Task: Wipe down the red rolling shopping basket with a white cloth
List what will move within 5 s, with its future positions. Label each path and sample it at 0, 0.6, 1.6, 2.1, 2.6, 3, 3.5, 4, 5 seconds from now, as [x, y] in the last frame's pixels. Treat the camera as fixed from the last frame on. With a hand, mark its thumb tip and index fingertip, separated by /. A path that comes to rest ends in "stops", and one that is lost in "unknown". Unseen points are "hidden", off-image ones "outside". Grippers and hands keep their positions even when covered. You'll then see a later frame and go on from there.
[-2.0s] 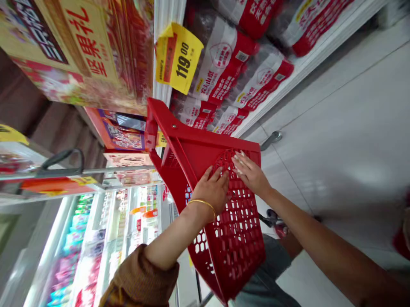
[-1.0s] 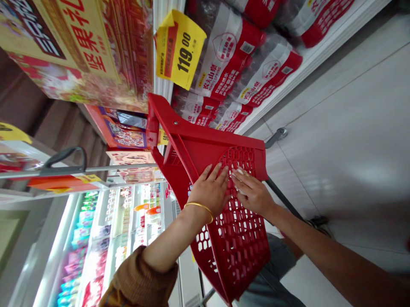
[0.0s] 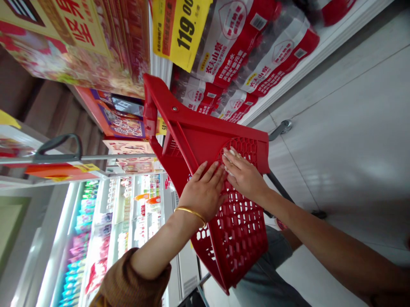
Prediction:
red rolling shopping basket: [217, 181] [215, 178] [215, 182] [215, 183] [214, 183] [209, 183] [205, 187] [201, 196] [202, 179]
white cloth: [229, 159] [232, 163] [221, 180] [212, 143] [213, 162] [204, 133] [202, 153] [211, 178] [225, 235]
left hand: [228, 193]/[227, 174] [222, 191]/[223, 172] [207, 179]/[210, 161] [206, 175]/[208, 155] [205, 174]/[208, 156] [199, 173]/[198, 150] [195, 174]/[193, 153] [201, 166]/[189, 150] [213, 155]/[207, 140]
right hand: [229, 171]/[219, 157] [233, 169]/[222, 152] [223, 183]/[208, 164] [212, 147]/[202, 133] [214, 166]/[201, 155] [203, 138]/[191, 123] [204, 157]/[186, 143] [212, 180]/[196, 164] [223, 237]/[209, 216]

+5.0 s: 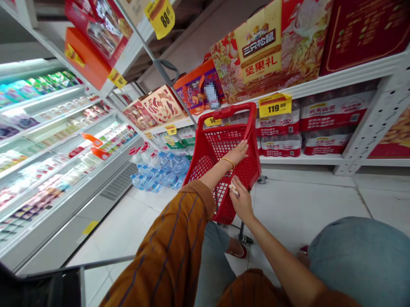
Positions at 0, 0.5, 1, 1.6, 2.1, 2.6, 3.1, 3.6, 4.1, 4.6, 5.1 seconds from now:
white cloth: [234, 190] [236, 196] [223, 211] [218, 238] [218, 221] [224, 214] [223, 215] [224, 205] [227, 213] [231, 203] [221, 206]
left hand: [247, 155]/[249, 147] [241, 184]/[242, 183] [241, 184]/[241, 184] [244, 187]/[248, 182] [247, 180]/[252, 174] [247, 180]/[252, 170] [236, 177]/[242, 172] [223, 212]/[226, 202] [230, 219]/[223, 206] [235, 221]/[227, 206] [226, 223]/[215, 209]
right hand: [232, 190]/[231, 177] [232, 195]/[234, 183] [222, 213]/[223, 196] [220, 238]/[214, 224] [220, 223]/[210, 215] [225, 214]/[215, 203] [225, 214]/[215, 203] [227, 215]/[217, 203] [227, 215]/[218, 207] [231, 203]/[222, 196] [221, 205]/[216, 197]

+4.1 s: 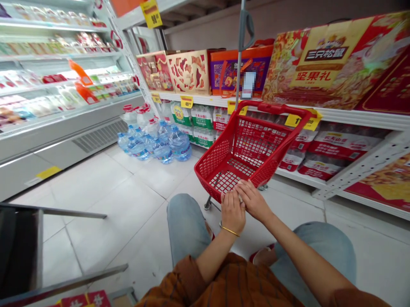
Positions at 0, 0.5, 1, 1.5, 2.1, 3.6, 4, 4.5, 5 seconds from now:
red rolling shopping basket: [247, 155] [246, 155] [246, 156] [247, 156] [253, 160] stops
white cloth: [241, 196] [246, 188] [236, 189] [222, 189] [220, 195] [231, 188] [240, 185] [239, 185] [235, 186]
left hand: [241, 202]/[236, 189] [243, 205]/[237, 190] [235, 205]/[227, 190] [215, 200]/[214, 187] [216, 196]/[216, 183] [228, 191]/[228, 178] [229, 190]/[229, 179] [229, 189]/[229, 178] [225, 190]/[228, 179]
right hand: [239, 198]/[233, 188] [246, 189]/[238, 180] [236, 188]/[232, 179] [222, 188]/[220, 180] [222, 193]/[215, 184] [232, 188]/[227, 178] [242, 185]/[236, 175] [240, 185]/[234, 177] [237, 185]/[232, 177]

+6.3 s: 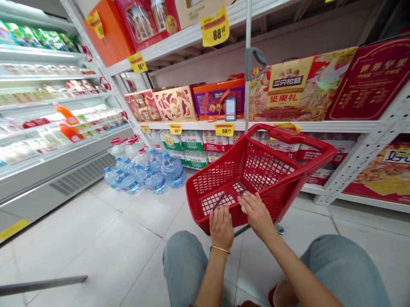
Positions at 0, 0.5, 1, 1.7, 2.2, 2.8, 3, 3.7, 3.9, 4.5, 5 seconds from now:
white cloth: [244, 207] [249, 203] [240, 207] [249, 204] [243, 206] [240, 207] [247, 204] [234, 208] [235, 207] [247, 200] [246, 201]
left hand: [228, 215]/[228, 205] [227, 213]/[225, 203] [235, 208]/[235, 196] [233, 208]/[233, 198] [233, 208]/[234, 199] [232, 208]/[233, 199] [231, 208]/[233, 199] [227, 206]/[229, 199] [226, 206]/[227, 199] [223, 204]/[226, 197] [242, 199]/[242, 189]
right hand: [244, 207]/[238, 198] [249, 202]/[242, 193] [241, 206]/[236, 196] [252, 202]/[243, 194] [243, 204]/[237, 197] [241, 205]/[235, 197] [249, 201]/[241, 194] [234, 205]/[228, 197] [236, 204]/[230, 196] [249, 197]/[242, 190] [246, 199]/[241, 191]

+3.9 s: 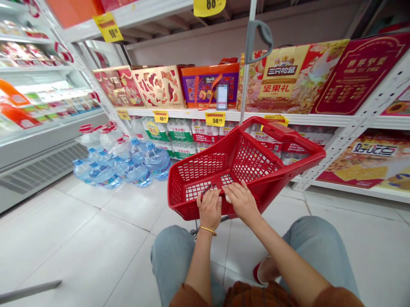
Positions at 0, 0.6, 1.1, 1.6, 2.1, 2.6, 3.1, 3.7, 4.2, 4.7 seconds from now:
red rolling shopping basket: [235, 172] [234, 173] [235, 173] [233, 171] [231, 173] [230, 173] [229, 173] [228, 173] stops
white cloth: [228, 198] [241, 190] [239, 192] [249, 189] [238, 192] [239, 193] [243, 195] [233, 188] [243, 185] [247, 184]
left hand: [219, 198]/[220, 190] [216, 195]/[219, 189] [235, 190]/[235, 180] [235, 192]/[237, 184] [231, 192]/[233, 184] [230, 193]/[234, 185] [230, 191]/[233, 185] stops
right hand: [229, 195]/[223, 188] [242, 188]/[236, 181] [240, 190]/[234, 182] [249, 187]/[244, 180] [239, 190]/[233, 182] [239, 191]/[234, 183] [236, 202]/[237, 181] [233, 192]/[227, 183] [244, 190]/[236, 182] [247, 189]/[240, 181]

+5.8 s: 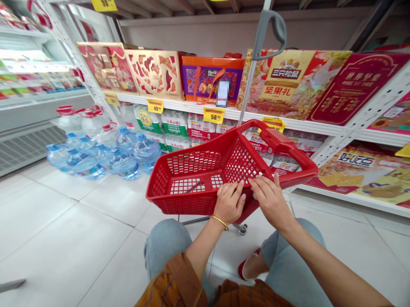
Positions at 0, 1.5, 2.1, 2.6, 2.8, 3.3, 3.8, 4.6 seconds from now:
white cloth: [255, 192] [271, 181] [259, 182] [259, 184] [261, 183] [272, 183] [257, 185] [267, 186]
left hand: [244, 197]/[245, 181] [241, 196]/[241, 184] [242, 193]/[243, 184] [252, 192]/[253, 185] [253, 192]/[254, 183] [253, 190]/[255, 181] [248, 190]/[252, 188] [248, 190]/[252, 186]
right hand: [256, 193]/[247, 181] [270, 177]/[270, 172] [258, 190]/[253, 179] [259, 191]/[250, 182] [264, 191]/[253, 182] [270, 189]/[265, 177] [261, 195]/[249, 184] [268, 193]/[257, 181]

